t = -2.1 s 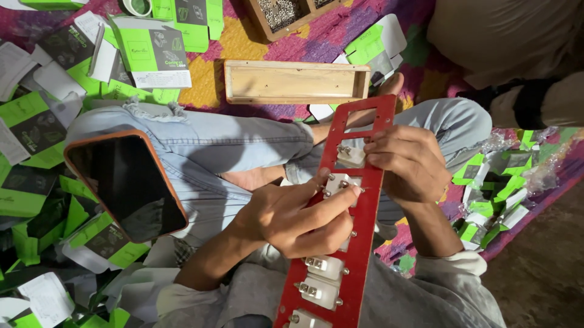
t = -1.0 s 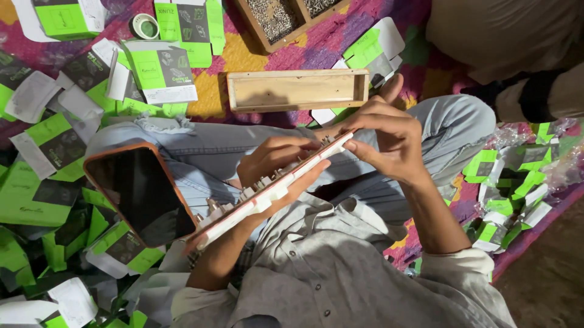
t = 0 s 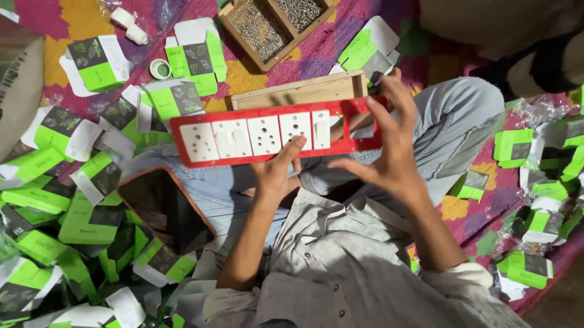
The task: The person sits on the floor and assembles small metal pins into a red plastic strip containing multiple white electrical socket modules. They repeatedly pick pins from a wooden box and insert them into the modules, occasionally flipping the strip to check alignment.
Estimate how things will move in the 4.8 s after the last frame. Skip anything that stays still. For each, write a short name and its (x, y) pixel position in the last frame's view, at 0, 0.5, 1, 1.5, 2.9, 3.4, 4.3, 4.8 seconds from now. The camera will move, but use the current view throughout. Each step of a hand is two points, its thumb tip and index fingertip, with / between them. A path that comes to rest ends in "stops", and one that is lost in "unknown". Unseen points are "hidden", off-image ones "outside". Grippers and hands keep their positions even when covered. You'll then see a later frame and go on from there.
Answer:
red plastic strip with white socket modules: (276, 133) (322, 106) (334, 148) (288, 108) (257, 114) (251, 113) (255, 113) (259, 112)
left hand: (301, 143)/(291, 135) (328, 166)/(313, 139) (355, 180)/(351, 131) (292, 129)/(274, 91) (231, 112)/(264, 90) (224, 112)/(255, 87) (227, 109)/(258, 89) (228, 103)/(262, 85)
right hand: (335, 156)/(358, 106) (368, 133)/(383, 83) (396, 169)/(385, 105) (339, 111)/(348, 62) (278, 44)/(271, 38) (274, 50)/(267, 48) (272, 45)/(257, 40) (274, 43)/(278, 37)

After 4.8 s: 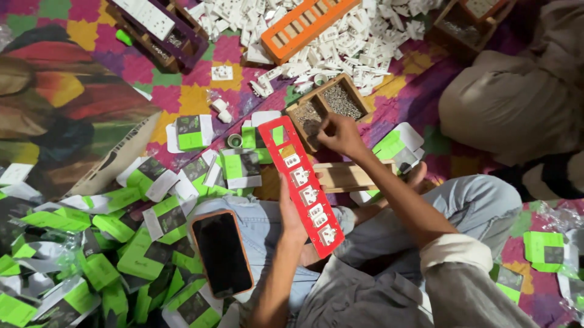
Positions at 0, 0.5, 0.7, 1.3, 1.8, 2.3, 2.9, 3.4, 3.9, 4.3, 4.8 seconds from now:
red plastic strip with white socket modules: (303, 185) (313, 188) (315, 189) (319, 192) (317, 192) (317, 192) (312, 189) (313, 188) (313, 188) (308, 188) (310, 183)
left hand: (280, 175)/(308, 164) (293, 178)/(324, 176) (295, 180)/(326, 179) (295, 182)/(331, 184) (296, 183)/(330, 186) (293, 184)/(328, 182) (287, 184)/(322, 178) (289, 182)/(326, 175) (287, 182)/(326, 177) (292, 182)/(312, 171) (313, 182)/(299, 170)
right hand: (320, 135)/(324, 130) (340, 166)/(337, 158) (334, 169)/(331, 161) (331, 172)/(329, 163) (329, 173)/(331, 164) (326, 179)/(327, 172) (326, 187)/(326, 171) (325, 186)/(326, 169) (326, 186)/(328, 172) (327, 190)/(326, 166) (324, 189)/(315, 161)

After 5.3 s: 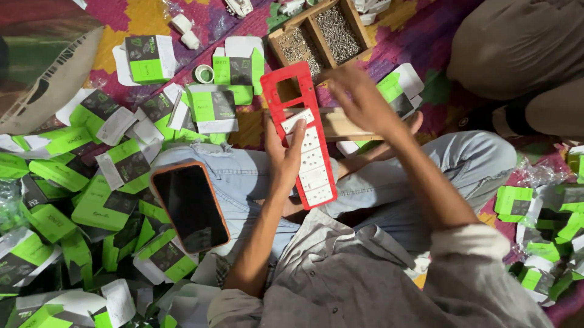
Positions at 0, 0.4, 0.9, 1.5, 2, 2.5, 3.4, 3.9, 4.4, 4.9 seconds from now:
red plastic strip with white socket modules: (300, 136) (303, 142) (303, 144) (303, 143) (301, 141) (303, 142) (301, 144) (302, 143) (302, 145) (300, 149)
left hand: (301, 124)/(290, 113) (306, 129)/(297, 119) (305, 128)/(300, 125) (304, 125)/(300, 123) (303, 124)/(298, 121) (307, 127)/(299, 124) (304, 128)/(292, 119) stops
right hand: (332, 88)/(327, 77) (339, 46)/(334, 42) (342, 42)/(342, 39) (334, 111)/(333, 108) (321, 129)/(320, 126) (319, 130)/(319, 128) (317, 127)/(315, 123) (317, 130)/(321, 122) (318, 137)/(318, 121) (315, 141)/(315, 129)

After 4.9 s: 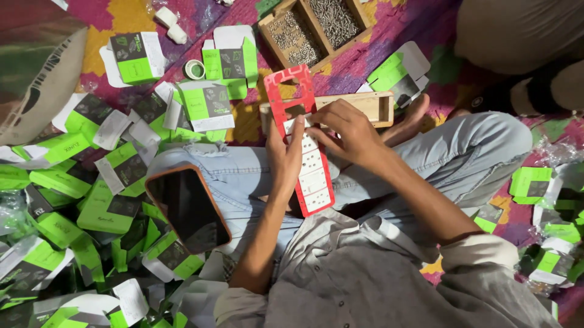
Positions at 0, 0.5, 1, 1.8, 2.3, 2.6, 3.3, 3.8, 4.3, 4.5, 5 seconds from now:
right hand: (314, 131)/(314, 119) (314, 135)/(309, 122) (339, 57)/(334, 46) (333, 45)/(332, 45) (325, 33)/(326, 27) (341, 36)/(340, 25) (320, 121)/(321, 117) (319, 123)/(323, 116) (323, 125)/(322, 120) (327, 121)/(321, 116) (319, 123)/(316, 117)

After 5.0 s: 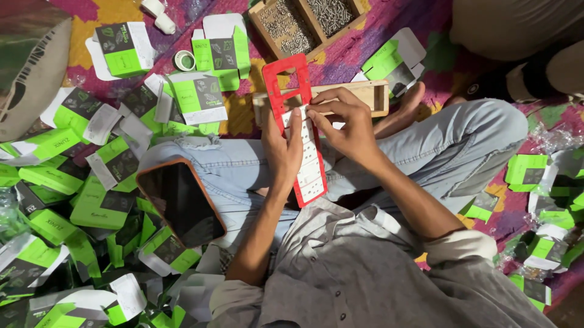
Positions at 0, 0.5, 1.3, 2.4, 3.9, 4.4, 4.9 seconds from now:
right hand: (314, 115)/(310, 108) (313, 115)/(307, 100) (306, 112)/(303, 92) outside (340, 21)/(342, 14) (333, 50)/(333, 48) (318, 108)/(318, 106)

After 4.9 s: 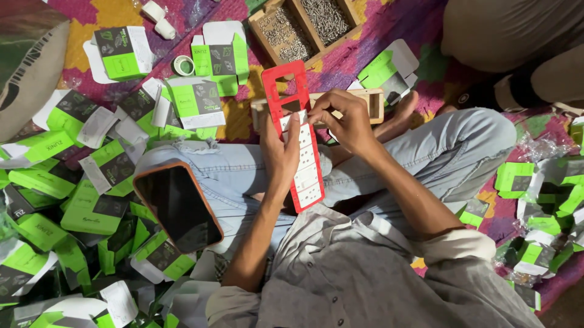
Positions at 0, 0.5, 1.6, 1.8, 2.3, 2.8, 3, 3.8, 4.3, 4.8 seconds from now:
right hand: (315, 115)/(315, 112) (309, 121)/(314, 114) (310, 120)/(306, 107) (307, 118)/(305, 108) (309, 120)/(308, 111) (309, 118)/(307, 110) (310, 117)/(308, 111) (309, 117)/(308, 111) (308, 114)/(308, 101) (301, 125)/(306, 116)

